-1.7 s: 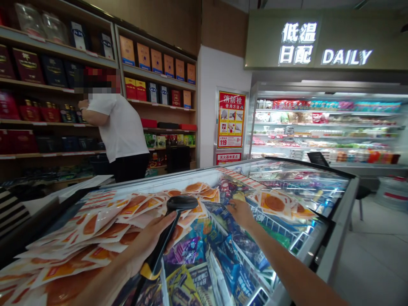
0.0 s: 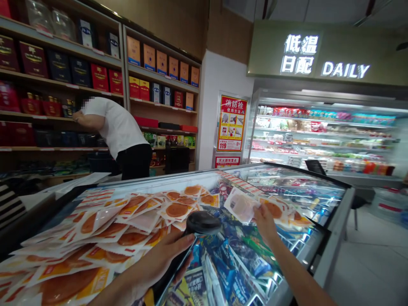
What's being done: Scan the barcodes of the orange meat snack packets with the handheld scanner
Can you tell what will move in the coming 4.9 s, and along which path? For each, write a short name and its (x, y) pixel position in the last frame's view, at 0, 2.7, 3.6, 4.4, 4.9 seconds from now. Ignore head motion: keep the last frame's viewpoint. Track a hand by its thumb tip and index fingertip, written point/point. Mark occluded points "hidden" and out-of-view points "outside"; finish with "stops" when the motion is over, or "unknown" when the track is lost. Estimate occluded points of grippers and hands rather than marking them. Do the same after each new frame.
black handheld barcode scanner: (191, 239) hidden (177, 227) (184, 234) (178, 233)
orange meat snack packet: (241, 205) (272, 209) (265, 213) stops
orange meat snack packet: (209, 200) (209, 200) (216, 201) (225, 206) (232, 210)
right hand: (253, 207)/(253, 208) (273, 211)/(268, 205) (226, 206)/(225, 208) unknown

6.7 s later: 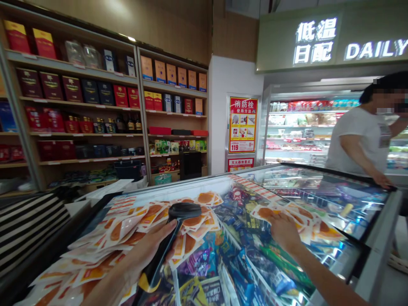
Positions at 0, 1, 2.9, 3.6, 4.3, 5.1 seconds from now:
black handheld barcode scanner: (173, 228) (160, 228) (174, 226) (176, 222) (195, 234) (195, 235)
orange meat snack packet: hidden (211, 189) (264, 209) (254, 202) hidden hidden
orange meat snack packet: (207, 198) (207, 198) (207, 198) (206, 197) (244, 208) (244, 214)
left hand: (180, 219)/(180, 234) (162, 222)/(165, 239) (178, 214)/(178, 231) (179, 212)/(180, 229) (198, 229)/(198, 247) (198, 230)/(202, 239)
right hand: (274, 225)/(265, 219) (223, 196)/(220, 195) (274, 217)/(265, 211) (213, 204)/(206, 200) (254, 208)/(256, 217) (254, 214)/(254, 223)

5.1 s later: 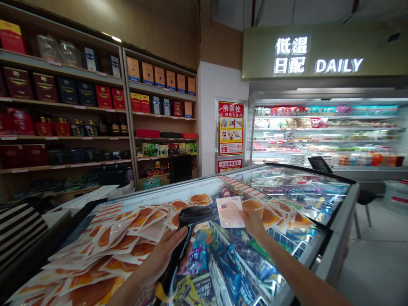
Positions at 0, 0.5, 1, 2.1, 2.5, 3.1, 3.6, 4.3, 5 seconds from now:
black handheld barcode scanner: (186, 232) (177, 229) (169, 226) (169, 225) (186, 234) (186, 233) (192, 236) (235, 213) (274, 217)
orange meat snack packet: (231, 212) (252, 196) (258, 205) (259, 206) (259, 206) hidden hidden hidden hidden
orange meat snack packet: hidden hidden hidden (214, 204) (230, 209) (239, 199) (262, 206) (272, 205) hidden
orange meat snack packet: hidden hidden hidden hidden hidden hidden hidden (184, 218) (189, 205)
left hand: (189, 227)/(193, 236) (181, 220)/(182, 237) (174, 218)/(175, 235) (172, 216)/(174, 234) (188, 227)/(192, 241) (189, 228)/(190, 242) (197, 232)/(194, 247) (235, 214)/(233, 209) (185, 207)/(185, 209)
right hand: (241, 211)/(240, 219) (262, 199)/(260, 195) (268, 213)/(261, 208) (227, 205)/(223, 208) (243, 210)/(239, 215) (250, 202)/(246, 204) (278, 208)/(272, 204) (236, 214)/(229, 212) (272, 208)/(269, 213)

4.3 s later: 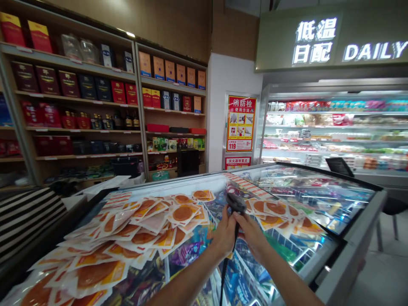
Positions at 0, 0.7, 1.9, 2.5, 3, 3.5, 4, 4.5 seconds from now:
black handheld barcode scanner: (235, 212) (277, 221) (283, 241) (313, 237) (310, 239) (294, 251) (298, 253) (275, 226)
orange meat snack packet: (183, 213) (188, 200) (228, 200) (278, 206) (277, 206) (277, 206) (277, 206) hidden
orange meat snack packet: (203, 196) (203, 196) (203, 196) (203, 196) (205, 194) (221, 202) (218, 209) (218, 207)
left hand: (234, 214)/(234, 208) (186, 202)/(186, 204) (225, 201)/(225, 197) (268, 203)/(267, 198) (218, 199)/(211, 194) (223, 210)/(222, 202) (214, 208)/(214, 212) (217, 202)/(217, 201)
right hand: (235, 214)/(229, 211) (276, 210)/(273, 216) (284, 230)/(273, 232) (314, 232)/(302, 229) (311, 233)/(299, 230) (296, 237)/(283, 236) (300, 240)/(284, 235) (277, 215)/(268, 219)

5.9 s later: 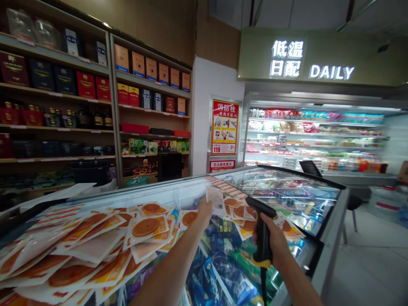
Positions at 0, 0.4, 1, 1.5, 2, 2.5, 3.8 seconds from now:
black handheld barcode scanner: (263, 227) (276, 230) (257, 230) (174, 215) (82, 159) (138, 236) (127, 255)
orange meat snack packet: (189, 218) (189, 218) (189, 218) (190, 219) (191, 220) (197, 220) (215, 205)
right hand: (261, 214)/(259, 224) (273, 216)/(272, 223) (252, 215)/(250, 223) (176, 205)/(172, 213) (191, 231)/(191, 218) (203, 228)/(201, 226) (226, 206)/(223, 210)

